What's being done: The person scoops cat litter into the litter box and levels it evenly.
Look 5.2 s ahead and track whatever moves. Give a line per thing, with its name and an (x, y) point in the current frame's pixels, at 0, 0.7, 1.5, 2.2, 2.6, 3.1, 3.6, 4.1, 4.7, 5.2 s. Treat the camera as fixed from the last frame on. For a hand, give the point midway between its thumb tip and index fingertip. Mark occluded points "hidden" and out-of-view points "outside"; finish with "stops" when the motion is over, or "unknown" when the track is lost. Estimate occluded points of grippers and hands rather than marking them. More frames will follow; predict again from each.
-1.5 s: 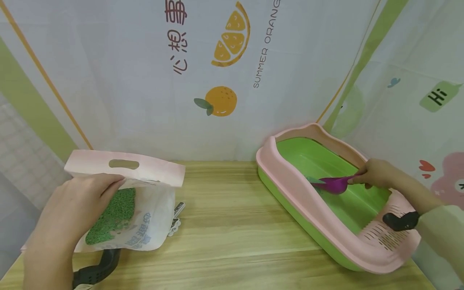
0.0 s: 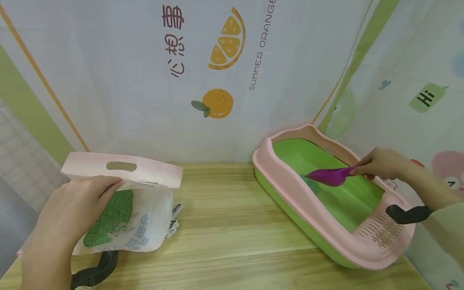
purple plastic litter scoop: (336, 176) (315, 178) (309, 182) (310, 185) (310, 184) (311, 180) (316, 177) (326, 176) (324, 172) (311, 173)
right hand: (350, 175) (328, 188) (318, 190) (317, 195) (318, 194) (322, 192) (331, 188) (338, 186) (335, 180) (320, 184)

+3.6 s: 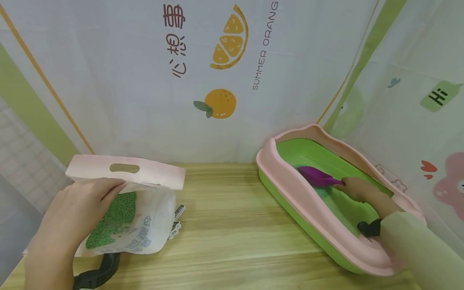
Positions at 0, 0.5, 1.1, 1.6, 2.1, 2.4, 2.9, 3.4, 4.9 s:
purple plastic litter scoop: (322, 179) (332, 177) (330, 174) (316, 174) (308, 178) (311, 183) (312, 183) (318, 189) (340, 190)
right hand: (336, 190) (345, 188) (341, 182) (326, 185) (311, 187) (304, 190) (312, 191) (319, 197) (350, 201)

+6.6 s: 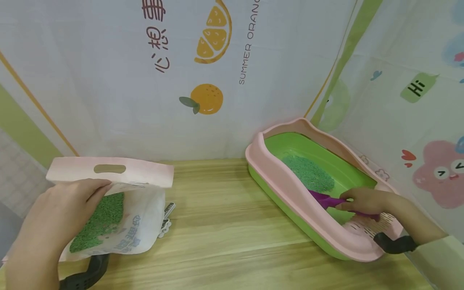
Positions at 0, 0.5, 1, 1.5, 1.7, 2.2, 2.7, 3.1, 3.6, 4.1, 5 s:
purple plastic litter scoop: (328, 201) (326, 202) (326, 194) (331, 187) (332, 181) (318, 179) (288, 186) (259, 196) (248, 196) (248, 200) (251, 201)
right hand: (335, 205) (332, 207) (339, 203) (349, 203) (350, 198) (335, 197) (306, 206) (272, 213) (258, 212) (258, 215) (260, 219)

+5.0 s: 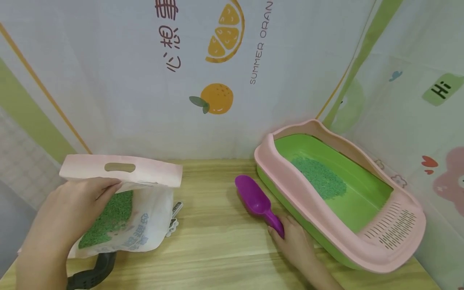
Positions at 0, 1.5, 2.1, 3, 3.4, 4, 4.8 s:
pink and white cat litter bag: (115, 206) (117, 215) (118, 215) (116, 221) (114, 221) (112, 221) (106, 221)
left hand: (114, 188) (88, 238) (80, 262) (77, 276) (72, 274) (59, 275) (47, 277)
right hand: (268, 222) (190, 196) (166, 192) (174, 194) (175, 191) (170, 192) (169, 190)

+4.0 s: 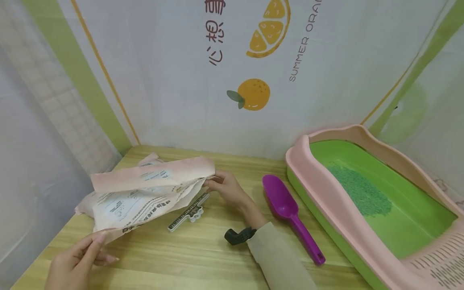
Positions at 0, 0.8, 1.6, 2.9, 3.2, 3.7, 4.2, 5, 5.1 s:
pink and white cat litter bag: (146, 197) (141, 197) (139, 200) stops
black and white bag clip: (189, 212) (189, 212) (189, 212) (189, 212) (189, 212) (174, 213) (173, 213) (172, 218) (169, 217)
left hand: (100, 235) (91, 234) (89, 228) (142, 223) stops
right hand: (199, 181) (198, 178) (193, 178) (185, 211) (188, 217) (185, 218) (184, 217) stops

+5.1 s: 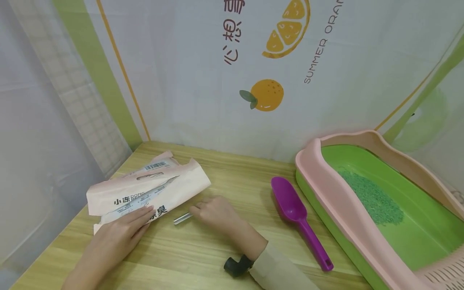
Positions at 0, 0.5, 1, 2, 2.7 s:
black and white bag clip: (191, 214) (190, 207) (180, 202) (171, 199) hidden
left hand: (148, 218) (145, 219) (140, 218) (135, 216) unknown
right hand: (191, 211) (187, 205) (176, 204) (165, 206) unknown

